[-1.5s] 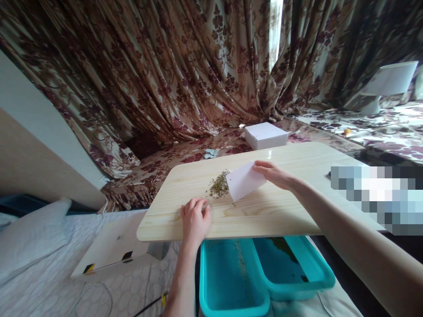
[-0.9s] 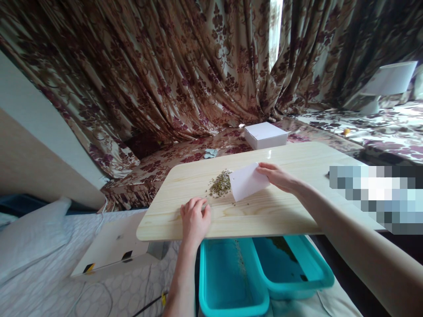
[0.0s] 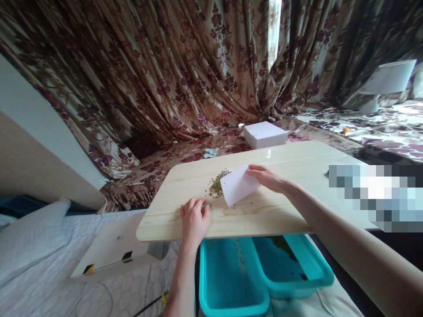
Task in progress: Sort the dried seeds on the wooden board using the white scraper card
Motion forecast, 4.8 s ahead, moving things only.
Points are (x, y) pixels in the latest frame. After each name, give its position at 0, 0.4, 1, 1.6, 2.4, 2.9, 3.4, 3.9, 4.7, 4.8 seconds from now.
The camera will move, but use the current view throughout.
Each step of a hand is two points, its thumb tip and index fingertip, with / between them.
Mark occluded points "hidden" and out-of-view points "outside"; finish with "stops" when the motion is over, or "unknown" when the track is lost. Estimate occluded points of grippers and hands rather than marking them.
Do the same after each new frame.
white scraper card: (239, 185) (242, 186) (228, 197) (231, 206) (261, 191) (275, 218) (268, 168) (265, 169) (263, 172) (263, 172)
pile of dried seeds: (218, 184) (219, 184) (221, 179) (227, 181) stops
right hand: (244, 171)/(243, 172) (246, 172)/(245, 173) (237, 184)/(232, 182) (237, 190)/(232, 190) (271, 183)/(264, 181) (284, 200)/(278, 195) (279, 165)/(280, 162) (274, 165)/(276, 162) (274, 167)/(273, 165) (275, 168)/(274, 165)

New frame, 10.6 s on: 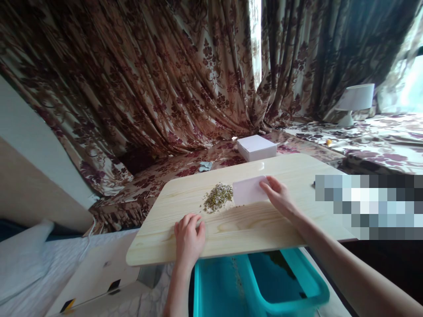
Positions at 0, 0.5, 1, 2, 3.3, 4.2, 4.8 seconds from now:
white scraper card: (251, 191) (249, 193) (251, 192) (248, 193) (276, 218) (252, 199) (251, 207)
right hand: (259, 182)/(259, 182) (257, 182)/(258, 183) (259, 183)/(259, 183) (251, 183)/(251, 181) (284, 206)/(281, 202) (259, 196)/(260, 194) (259, 201)/(262, 200)

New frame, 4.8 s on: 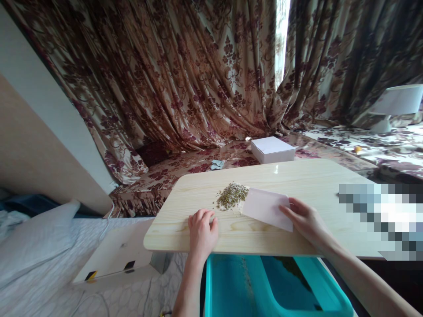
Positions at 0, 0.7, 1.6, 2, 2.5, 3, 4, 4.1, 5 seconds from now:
white scraper card: (268, 209) (262, 244) (257, 215) (262, 236) (262, 184) (262, 187) (262, 191) stops
right hand: (277, 204)/(280, 204) (273, 235)/(275, 236) (265, 208)/(272, 214) (274, 226)/(277, 226) (269, 180)/(271, 180) (271, 184)/(271, 183) (272, 186)/(275, 188) stops

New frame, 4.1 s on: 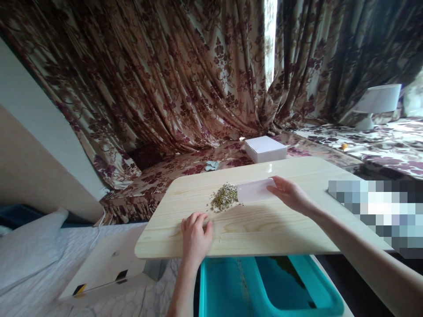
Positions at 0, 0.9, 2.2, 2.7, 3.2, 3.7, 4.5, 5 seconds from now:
white scraper card: (256, 191) (255, 191) (260, 192) (261, 192) (254, 194) (261, 191) (270, 217) (260, 194)
right hand: (265, 185)/(268, 188) (263, 183)/(266, 185) (268, 183)/(271, 187) (269, 183)/(271, 187) (262, 183)/(263, 187) (268, 181)/(268, 183) (274, 198)/(275, 202) (268, 183)/(268, 187)

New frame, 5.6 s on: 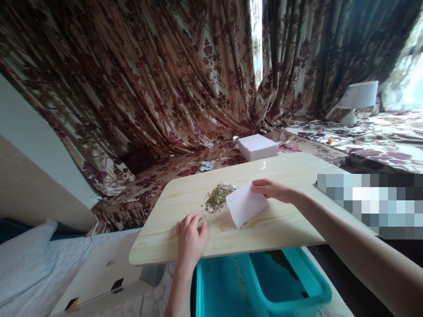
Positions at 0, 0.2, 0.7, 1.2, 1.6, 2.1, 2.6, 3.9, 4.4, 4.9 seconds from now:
white scraper card: (247, 204) (255, 216) (269, 210) (257, 196) (245, 202) (233, 217) (230, 234) (249, 185) (249, 189) (249, 190)
left hand: (202, 221)/(204, 218) (203, 222)/(204, 218) (202, 221)/(204, 218) (202, 221)/(204, 217) (200, 219)/(203, 215) (192, 214)/(199, 212) (192, 214)/(199, 212) (201, 218)/(202, 214) stops
right hand: (249, 190)/(251, 192) (256, 198)/(257, 202) (276, 199)/(274, 200) (265, 194)/(266, 192) (253, 200)/(254, 199) (242, 213)/(247, 217) (240, 227)/(244, 230) (258, 182)/(260, 183) (260, 184)/(259, 184) (261, 186)/(257, 184)

